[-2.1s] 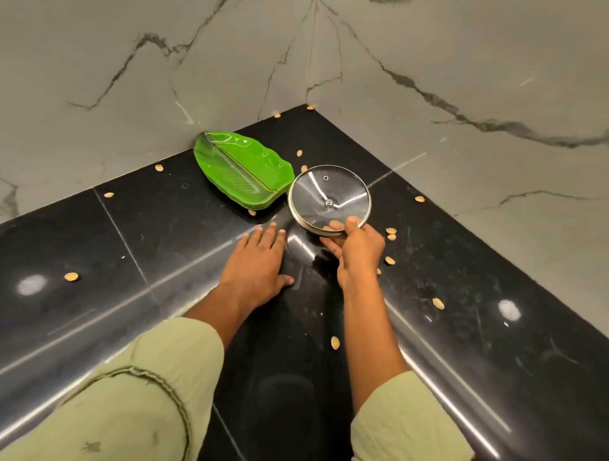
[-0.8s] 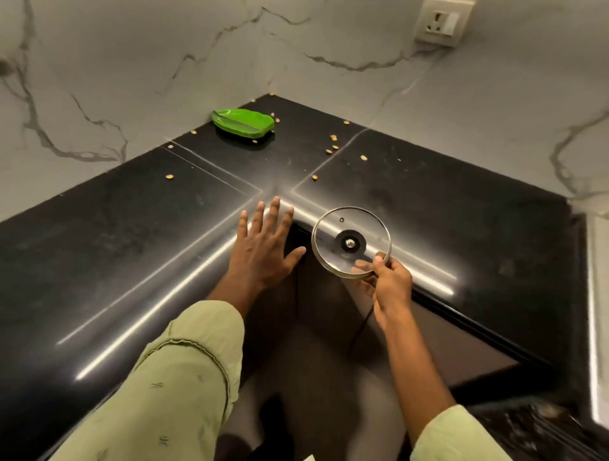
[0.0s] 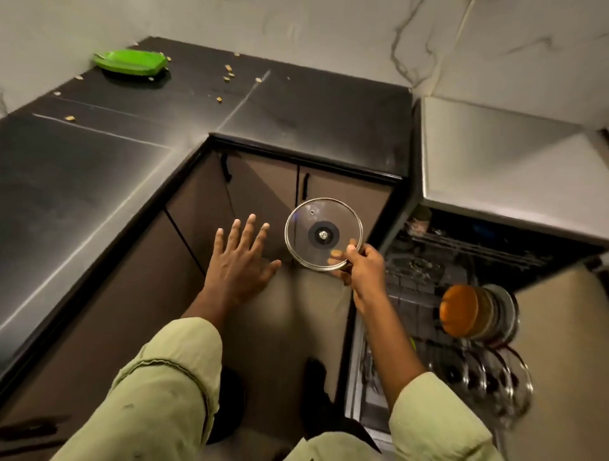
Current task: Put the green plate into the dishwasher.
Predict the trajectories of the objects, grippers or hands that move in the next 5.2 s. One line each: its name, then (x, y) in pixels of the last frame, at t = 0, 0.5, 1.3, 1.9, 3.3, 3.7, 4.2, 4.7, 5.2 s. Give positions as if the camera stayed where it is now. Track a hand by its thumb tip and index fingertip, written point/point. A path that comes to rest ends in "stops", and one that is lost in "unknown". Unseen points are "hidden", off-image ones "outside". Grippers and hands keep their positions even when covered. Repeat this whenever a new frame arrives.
small glass lid with steel rim: (324, 235) (411, 333) (501, 383) (454, 374) (433, 371) (435, 370) (437, 373) (437, 373) hidden
left hand: (280, 259)/(264, 220) (356, 344)/(348, 298) (464, 417)/(460, 383) (443, 436)/(443, 404) (434, 437)/(443, 408) (434, 435)/(443, 407) (437, 420)/(436, 398) (439, 396)/(438, 369) (452, 362)/(441, 328)
right hand: (349, 247)/(345, 244) (439, 355)/(435, 350) (513, 396)/(520, 396) (459, 376)/(463, 380) (439, 372)/(445, 376) (448, 375)/(446, 377) (448, 394)/(445, 394) (454, 393)/(458, 385) (466, 362)/(476, 337)

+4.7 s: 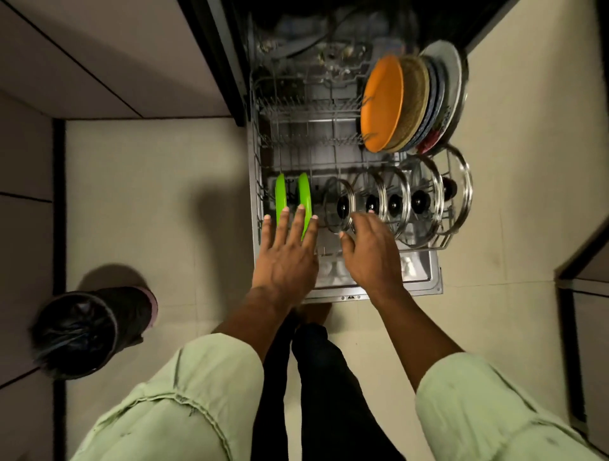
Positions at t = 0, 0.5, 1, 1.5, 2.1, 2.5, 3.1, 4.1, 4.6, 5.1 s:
left hand: (316, 248)/(313, 207) (241, 217)/(201, 133) unknown
right hand: (343, 233)/(353, 218) (281, 204)/(310, 128) unknown

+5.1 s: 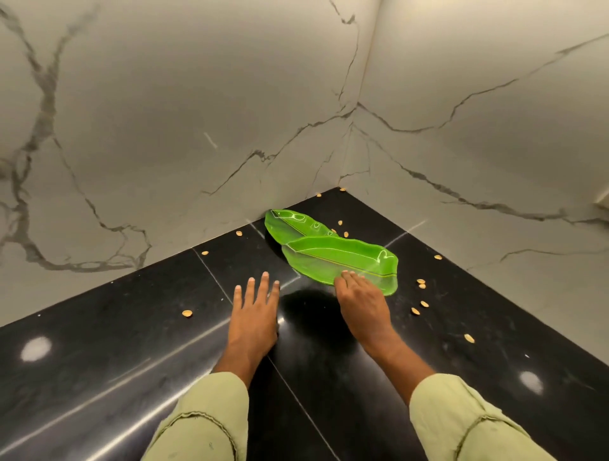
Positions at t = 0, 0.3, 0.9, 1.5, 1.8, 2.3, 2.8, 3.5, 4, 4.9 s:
green leaf-shaped plate: (340, 262) (371, 298) (435, 460) outside hidden hidden hidden outside outside outside
left hand: (278, 315)/(276, 274) (298, 354)/(287, 305) outside/(314, 432) outside unknown
right hand: (350, 302)/(344, 291) (387, 340)/(381, 331) outside outside unknown

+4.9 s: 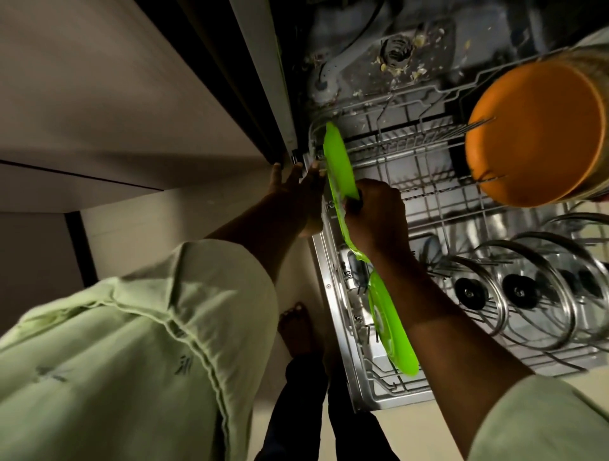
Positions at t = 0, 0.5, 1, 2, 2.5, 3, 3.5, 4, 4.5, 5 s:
green leaf-shaped plate: (342, 188) (339, 181) (342, 183) (349, 205) (349, 205) (349, 205) hidden hidden hidden hidden
right hand: (351, 193)/(351, 196) (345, 189)/(347, 186) (330, 190)/(343, 193) unknown

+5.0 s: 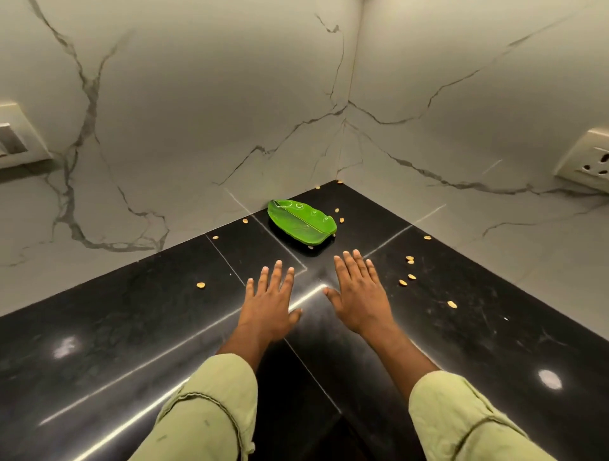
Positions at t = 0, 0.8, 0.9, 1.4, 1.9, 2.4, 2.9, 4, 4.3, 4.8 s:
green leaf-shaped plate: (302, 221) (300, 217) (300, 217) (298, 215) (308, 239) (351, 260) (407, 350) outside hidden hidden
left hand: (303, 306)/(290, 265) (273, 315)/(275, 264) (272, 315)/(275, 265) (275, 314)/(276, 264) (273, 315)/(275, 263) (292, 319)/(275, 278) (326, 433)/(306, 372) outside unknown
right hand: (325, 284)/(339, 252) (295, 243)/(300, 230) (301, 241)/(301, 234) (298, 230)/(295, 228) (328, 261)/(326, 266) (371, 302)/(368, 296) (439, 414)/(436, 409) unknown

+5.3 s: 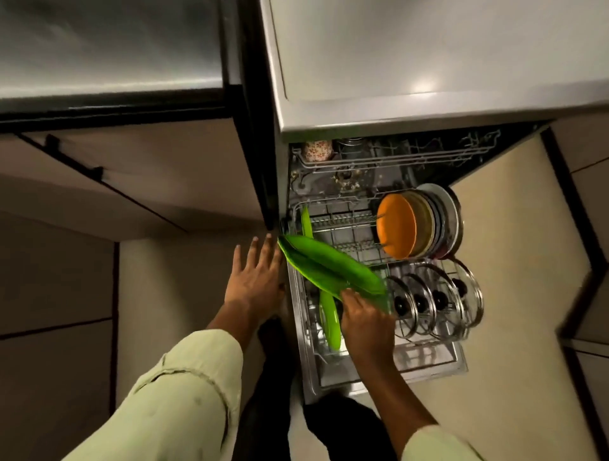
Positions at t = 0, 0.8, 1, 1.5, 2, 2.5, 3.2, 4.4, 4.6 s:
green leaf-shaped plate: (334, 271) (322, 240) (321, 239) (319, 238) (316, 238) (317, 236) (319, 235) (319, 235) hidden
left hand: (284, 279)/(278, 237) (292, 260)/(297, 233) (293, 262)/(297, 235) (290, 267)/(297, 236) (291, 268)/(296, 237) (295, 266)/(297, 237) (303, 282)/(300, 250) outside unknown
right hand: (345, 317)/(341, 304) (329, 244)/(335, 250) (326, 240)/(333, 244) (322, 242)/(324, 246) (318, 240)/(324, 245) (323, 233)/(323, 244) (335, 265)/(341, 250) outside/(17, 291) unknown

